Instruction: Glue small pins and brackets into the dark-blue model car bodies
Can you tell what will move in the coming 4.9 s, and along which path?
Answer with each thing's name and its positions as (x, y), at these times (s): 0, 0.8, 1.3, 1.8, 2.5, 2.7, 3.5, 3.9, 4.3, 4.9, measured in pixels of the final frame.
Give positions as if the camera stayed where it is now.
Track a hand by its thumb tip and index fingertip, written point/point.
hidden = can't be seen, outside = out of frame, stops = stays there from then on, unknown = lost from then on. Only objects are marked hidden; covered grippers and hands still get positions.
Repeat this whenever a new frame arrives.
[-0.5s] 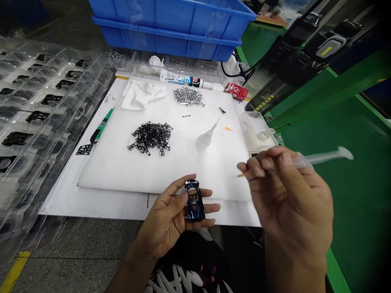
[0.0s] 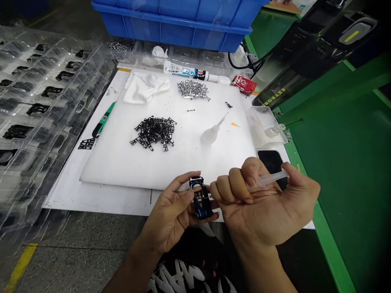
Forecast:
clear syringe with orange tip: (252, 184) (241, 184) (236, 183) (237, 183) (240, 185) (242, 187) (264, 194) (279, 198) (254, 197) (248, 196)
right hand: (295, 160)/(255, 188) (284, 163)/(246, 186) (271, 161)/(240, 184) (270, 162)/(239, 184) (274, 165)/(245, 187) (277, 168)/(246, 190) unknown

